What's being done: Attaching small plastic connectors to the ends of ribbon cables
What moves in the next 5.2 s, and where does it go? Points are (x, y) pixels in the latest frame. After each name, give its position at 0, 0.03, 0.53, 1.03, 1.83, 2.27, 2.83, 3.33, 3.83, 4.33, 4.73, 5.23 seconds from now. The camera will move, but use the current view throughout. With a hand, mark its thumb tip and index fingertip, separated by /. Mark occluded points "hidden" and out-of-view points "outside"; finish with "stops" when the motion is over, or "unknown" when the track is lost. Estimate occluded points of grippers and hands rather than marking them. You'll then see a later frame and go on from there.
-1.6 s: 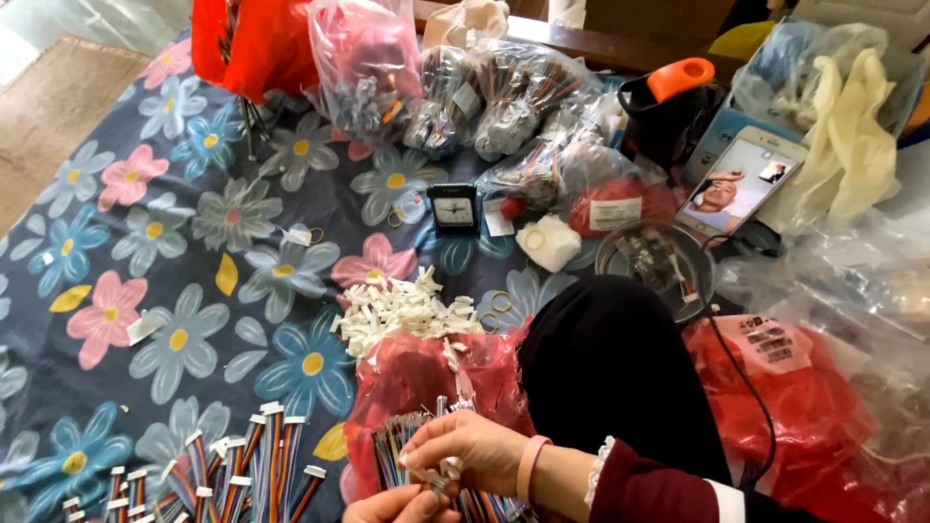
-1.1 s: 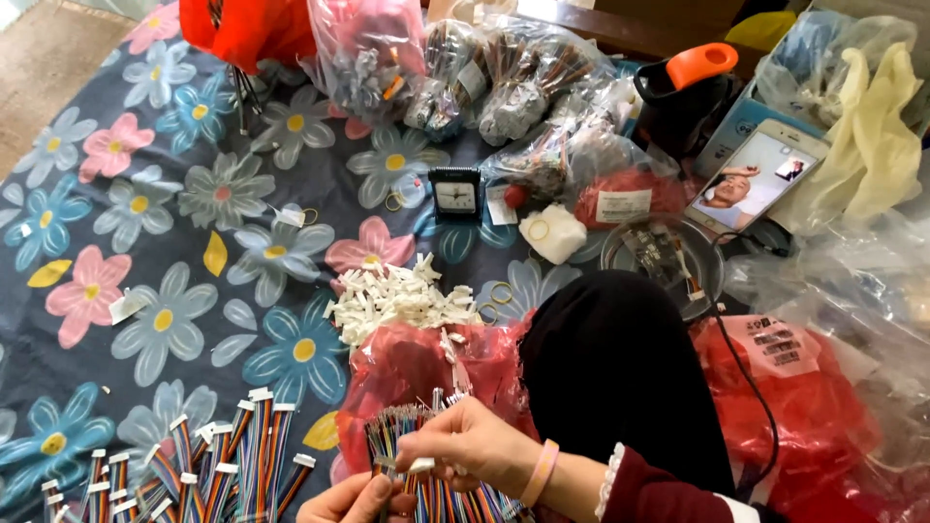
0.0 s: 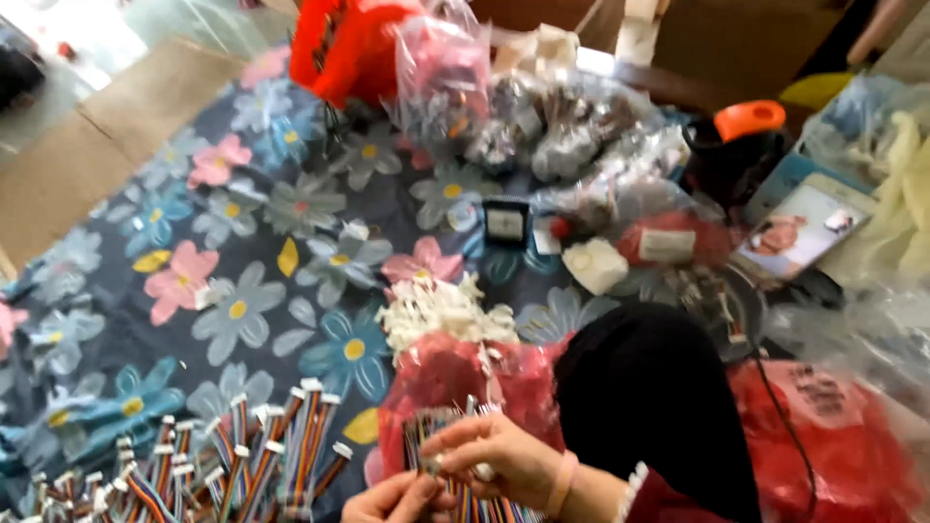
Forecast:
rainbow ribbon cable: (424, 482) (425, 480) (427, 502) (421, 499) (438, 510) outside (399, 522) stops
small white plastic connector: hidden hidden (436, 476) (437, 476) (448, 468) (463, 454) stops
handful of white plastic connectors: (482, 471) (482, 473) (494, 478) (478, 458) (498, 470) (503, 444) (506, 444) (505, 439) stops
right hand: (441, 470)/(423, 459) (441, 472)/(421, 460) (445, 484)/(436, 482) (445, 484)/(431, 480) (456, 473)/(443, 472) (471, 455)/(454, 454) stops

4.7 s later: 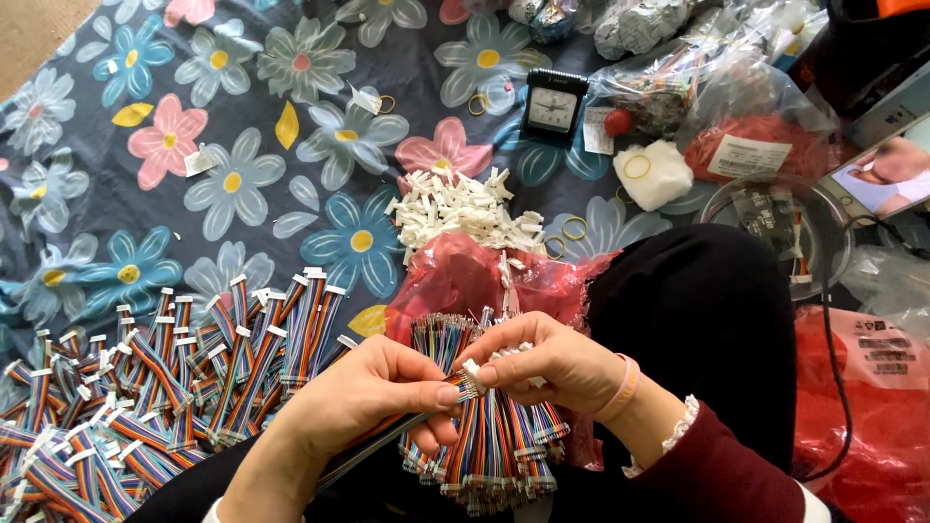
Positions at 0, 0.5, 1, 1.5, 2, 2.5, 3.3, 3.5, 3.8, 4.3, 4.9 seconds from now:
rainbow ribbon cable: (398, 427) (396, 426) (398, 422) (394, 422) (410, 410) (415, 400) (422, 382) (424, 384) (290, 329) hidden hidden
small white plastic connector: (472, 372) (469, 370) (469, 369) (462, 370) (462, 373) (463, 369) (458, 356) (457, 362) hidden hidden hidden
handful of white plastic connectors: (517, 360) (515, 359) (509, 353) (501, 355) (498, 363) (497, 362) (495, 354) (493, 358) (513, 346) (518, 329) hidden
left hand: (457, 398)/(458, 416) (459, 394)/(460, 411) (458, 392)/(458, 408) (455, 391)/(452, 407) (464, 393)/(457, 414) (454, 387)/(442, 419) (453, 373)/(423, 397) (454, 376)/(431, 401) (313, 350)/(307, 324) (421, 439)/(407, 458) (417, 386)/(426, 395)
right hand: (480, 379)/(462, 368) (478, 377)/(463, 369) (473, 375)/(459, 363) (462, 375)/(454, 367) (460, 382)/(456, 376) (457, 376)/(454, 370) (461, 361)/(454, 354) (458, 364)/(453, 361) (482, 301)/(469, 314) (499, 297)/(487, 292) (432, 410)/(442, 431)

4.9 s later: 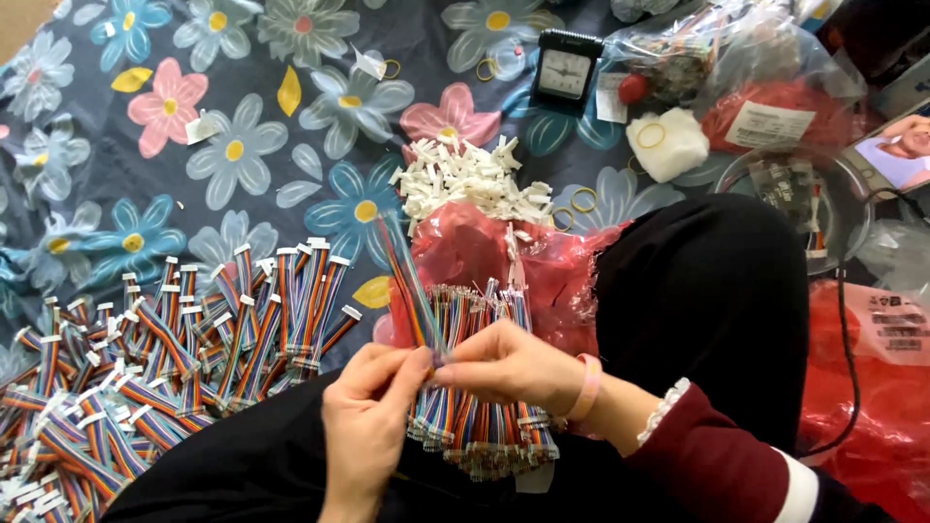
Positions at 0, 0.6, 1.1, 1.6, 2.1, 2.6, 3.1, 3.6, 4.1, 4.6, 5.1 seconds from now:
rainbow ribbon cable: (410, 288) (406, 305) (415, 360) (449, 390) (469, 388) (465, 392) (462, 383) (441, 343) (439, 316) (415, 333) (407, 343)
left hand: (423, 358)/(432, 367) (448, 336)/(456, 321) (401, 314)/(415, 295) (461, 351)/(477, 344) (482, 347)/(493, 367) (474, 351)/(489, 354) (474, 348)/(486, 364) (431, 307)/(441, 301) (455, 330)/(472, 323) (399, 302)/(416, 291) (399, 310)/(416, 299)
right hand: (438, 382)/(448, 402) (443, 377)/(497, 381) (455, 406)/(459, 413) (471, 339)/(449, 330) (461, 320)/(458, 328) (462, 327)/(462, 330) (458, 328)/(459, 336) (445, 366)/(487, 378) (451, 389)/(503, 386) (453, 404)/(510, 386) (462, 372)/(470, 370)

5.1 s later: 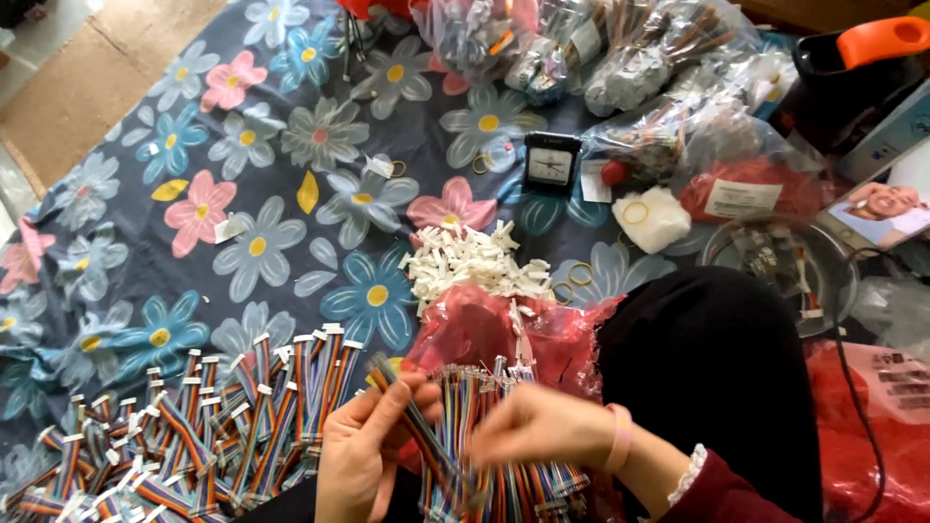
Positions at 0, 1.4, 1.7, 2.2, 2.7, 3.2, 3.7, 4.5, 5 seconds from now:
rainbow ribbon cable: (418, 427) (478, 468) (480, 472) (481, 473) (479, 475) (475, 474) (476, 474) (458, 463) (453, 474)
handful of white plastic connectors: hidden (548, 426) (546, 432) (545, 433) (547, 435) (547, 436) (534, 423) (517, 405) (509, 420)
left hand: (410, 394)/(426, 382) (491, 424)/(506, 428) (494, 425)/(508, 429) (499, 429)/(512, 431) (493, 429)/(506, 431) (490, 433)/(502, 433) (494, 432)/(508, 435) (471, 418)/(487, 423) (476, 433)/(491, 437)
right hand: (473, 455)/(481, 453) (478, 382)/(516, 411) (479, 383)/(519, 405) (478, 391)/(490, 414) (481, 385)/(481, 417) (481, 388)/(523, 415) (479, 397)/(483, 426) (503, 374)/(461, 371) (477, 391)/(456, 385)

